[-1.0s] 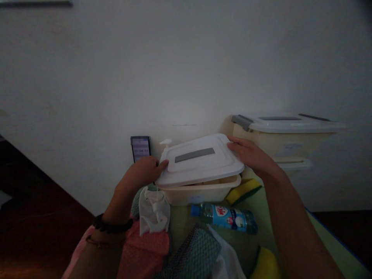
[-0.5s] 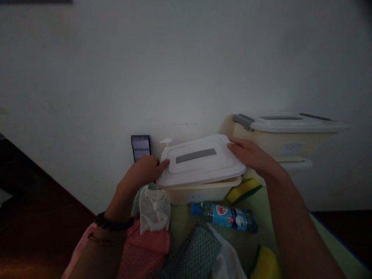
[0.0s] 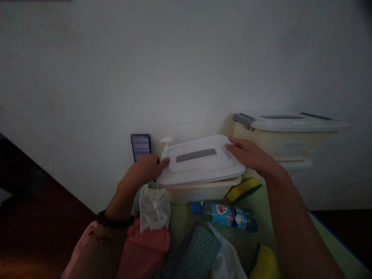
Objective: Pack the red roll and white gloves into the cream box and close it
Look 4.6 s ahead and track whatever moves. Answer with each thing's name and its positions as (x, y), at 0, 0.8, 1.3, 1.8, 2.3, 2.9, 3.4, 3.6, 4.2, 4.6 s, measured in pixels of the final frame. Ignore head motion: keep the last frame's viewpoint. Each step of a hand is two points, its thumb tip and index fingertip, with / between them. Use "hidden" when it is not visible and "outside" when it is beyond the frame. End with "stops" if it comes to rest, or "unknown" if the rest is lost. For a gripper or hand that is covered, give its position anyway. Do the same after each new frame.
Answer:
left hand: (169, 159)/(159, 172) (169, 159)/(160, 171) (169, 158)/(160, 171) (167, 157)/(160, 171) (167, 157)/(161, 171) (166, 156)/(160, 156) (178, 189)/(181, 180) stops
right hand: (226, 145)/(220, 147) (223, 151)/(222, 154) (224, 152)/(223, 154) (224, 152)/(225, 154) (224, 155)/(226, 160) (223, 154)/(226, 157) (227, 151)/(226, 153) (226, 152)/(226, 156) (225, 154)/(226, 161) (224, 155)/(225, 159)

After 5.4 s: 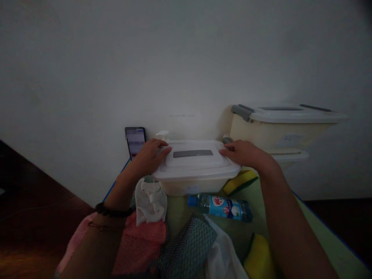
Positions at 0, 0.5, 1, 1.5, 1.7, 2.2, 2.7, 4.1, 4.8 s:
white box lid with grey handle: (195, 158) (195, 158) (195, 157) (194, 157) (195, 157) (194, 153) (197, 129) (193, 135) (191, 137)
left hand: (171, 148)/(169, 148) (165, 147)/(163, 142) (164, 146)/(164, 144) (164, 147)/(165, 151) (164, 146)/(165, 151) (161, 145)/(160, 150) (160, 135)/(164, 136) (173, 141)/(147, 121) (190, 154)/(187, 132)
right hand: (221, 151)/(222, 154) (221, 151)/(222, 155) (221, 151)/(222, 155) (221, 151)/(223, 155) (221, 152)/(224, 155) (223, 139)/(220, 144) (231, 125)/(238, 106) (218, 135)/(223, 127) (215, 128)/(216, 121)

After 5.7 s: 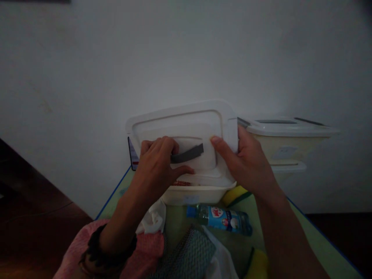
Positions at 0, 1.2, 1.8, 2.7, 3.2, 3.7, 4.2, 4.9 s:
white box lid with grey handle: (185, 143) (200, 149) (196, 151) (193, 157) (193, 162) (193, 164) (193, 168) (194, 169)
left hand: (191, 170)/(175, 157) (171, 153)/(159, 130) (166, 153)/(163, 145) (164, 142)/(160, 148) (165, 147)/(163, 153) (165, 152)/(165, 155) (163, 155)/(162, 150) (164, 156)/(164, 151)
right hand: (213, 139)/(214, 136) (225, 137)/(224, 135) (222, 138)/(221, 134) (213, 140)/(219, 131) (211, 146)/(217, 139) unknown

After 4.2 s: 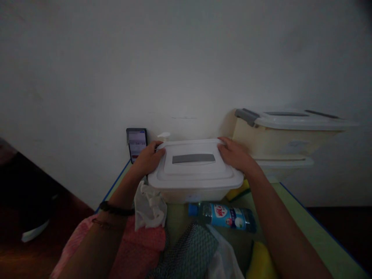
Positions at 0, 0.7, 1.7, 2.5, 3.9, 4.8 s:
white box lid with grey handle: (195, 162) (195, 163) (195, 164) (191, 164) (232, 139) (194, 155)
right hand: (219, 145)/(215, 141) (220, 147)/(217, 144) (218, 148)/(215, 147) (194, 160)/(195, 150) (230, 127)/(233, 138) (195, 153)/(203, 147)

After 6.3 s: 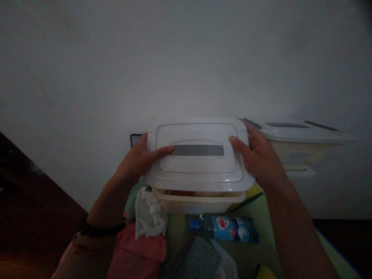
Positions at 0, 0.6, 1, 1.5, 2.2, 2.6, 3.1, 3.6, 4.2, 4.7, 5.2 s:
white box lid with grey handle: (198, 153) (196, 154) (195, 155) (195, 147) (201, 141) (200, 144) (199, 160) (198, 173) stops
left hand: (174, 146)/(163, 135) (189, 167)/(182, 146) (191, 169)/(184, 146) (154, 148)/(161, 137) (161, 142)/(163, 143) (165, 144)/(166, 149) (166, 165)/(174, 158) (165, 171)/(172, 163) (172, 153)/(173, 153) stops

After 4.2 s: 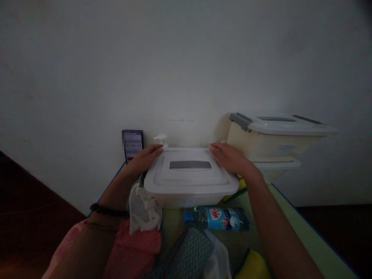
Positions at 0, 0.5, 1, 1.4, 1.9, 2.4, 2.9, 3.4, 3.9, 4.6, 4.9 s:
left hand: (165, 148)/(166, 148) (164, 148)/(164, 147) (164, 149)/(165, 149) (165, 151)/(166, 148) (181, 166)/(176, 154) (181, 166)/(176, 154) (178, 165)/(176, 155) (150, 162)/(152, 156) (150, 162)/(155, 159) (157, 162)/(160, 159) (158, 161)/(159, 156)
right hand: (211, 149)/(208, 150) (209, 148)/(207, 147) (207, 151)/(204, 150) (206, 152)/(203, 149) (201, 167)/(202, 154) (201, 167)/(201, 154) (203, 166)/(201, 154) stops

